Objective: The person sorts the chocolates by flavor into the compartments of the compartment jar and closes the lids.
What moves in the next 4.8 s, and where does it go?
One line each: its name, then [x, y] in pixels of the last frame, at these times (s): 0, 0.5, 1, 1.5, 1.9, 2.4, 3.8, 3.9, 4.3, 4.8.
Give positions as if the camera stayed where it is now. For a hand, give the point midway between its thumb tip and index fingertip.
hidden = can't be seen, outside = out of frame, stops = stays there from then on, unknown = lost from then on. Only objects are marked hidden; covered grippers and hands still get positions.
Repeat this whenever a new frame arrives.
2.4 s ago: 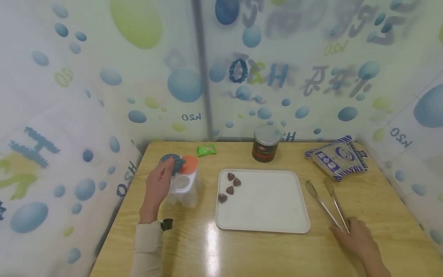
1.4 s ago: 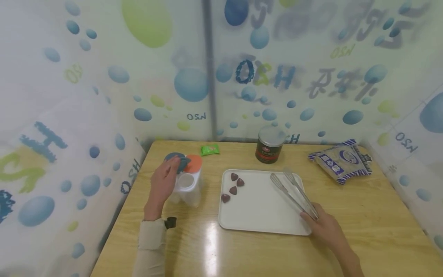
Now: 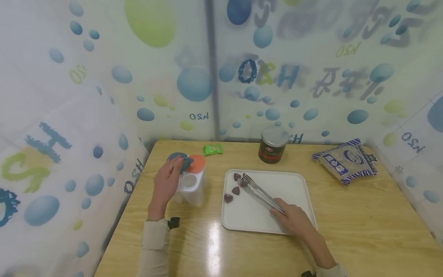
metal tongs: [262, 195] [255, 187] [219, 190] [214, 191] [220, 192] [240, 192] [254, 199] [254, 199] [254, 201] [253, 197]
heart-shaped chocolate: [243, 182] [237, 172] [196, 175] [191, 177] hidden hidden hidden hidden hidden hidden
heart-shaped chocolate: [236, 191] [236, 191] [236, 191] [236, 191] [236, 191] [236, 191] [236, 191] [236, 191] [236, 189] [233, 182]
right hand: [268, 206] [263, 199] [230, 202] [224, 204] [229, 203] [248, 205] [263, 210] [263, 210] [262, 210] [260, 207]

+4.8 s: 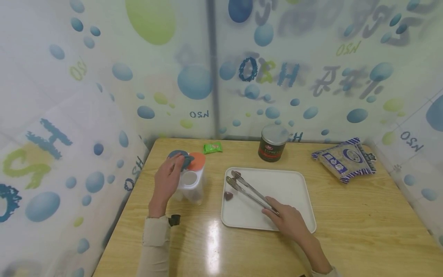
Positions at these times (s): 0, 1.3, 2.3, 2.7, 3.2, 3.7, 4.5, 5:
metal tongs: [253, 195] [214, 185] [241, 193] [249, 202] [250, 206] [251, 206] [238, 186] [220, 186]
heart-shaped chocolate: [233, 180] [191, 173] hidden hidden hidden hidden hidden hidden
heart-shaped chocolate: [228, 195] [228, 195] [228, 195] [228, 195] [228, 195] [229, 195] [215, 172] [195, 172]
right hand: [260, 204] [224, 199] [247, 205] [257, 212] [259, 214] [259, 214] [248, 202] [232, 200]

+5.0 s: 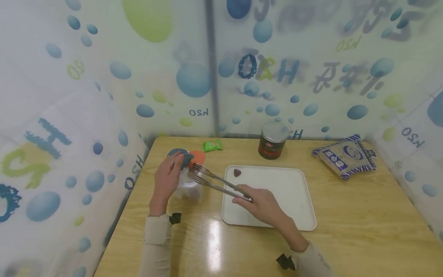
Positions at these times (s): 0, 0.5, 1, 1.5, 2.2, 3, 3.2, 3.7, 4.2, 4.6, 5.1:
metal tongs: [219, 184] [217, 184] [228, 182] [244, 178] [252, 183] [252, 182] [250, 185] [250, 182] [242, 178] [226, 179] [213, 184]
heart-shaped chocolate: [237, 172] [237, 172] [237, 172] [237, 172] [237, 172] [235, 172] [233, 173] [234, 170] [223, 163] [204, 163] [188, 171]
right hand: [232, 198] [228, 197] [236, 194] [250, 190] [259, 193] [258, 193] [258, 195] [256, 194] [248, 191] [234, 194] [223, 198]

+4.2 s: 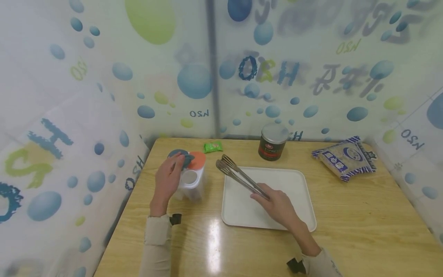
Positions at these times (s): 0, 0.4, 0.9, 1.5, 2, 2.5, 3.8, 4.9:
metal tongs: [242, 178] [227, 179] [214, 185] [228, 190] [265, 189] [316, 188] [339, 206] [344, 215]
teal flip lid of the jar: [188, 160] [188, 160] [188, 160] [188, 160] [188, 161] [188, 161] [189, 161] [192, 176]
heart-shaped chocolate: [224, 164] [204, 164] [189, 172] hidden hidden hidden hidden hidden
left hand: [179, 156] [179, 156] [180, 158] [179, 156] [179, 156] [179, 156] [181, 157] [188, 164]
right hand: [249, 192] [235, 194] [223, 199] [237, 201] [270, 201] [322, 201] [346, 224] [274, 186]

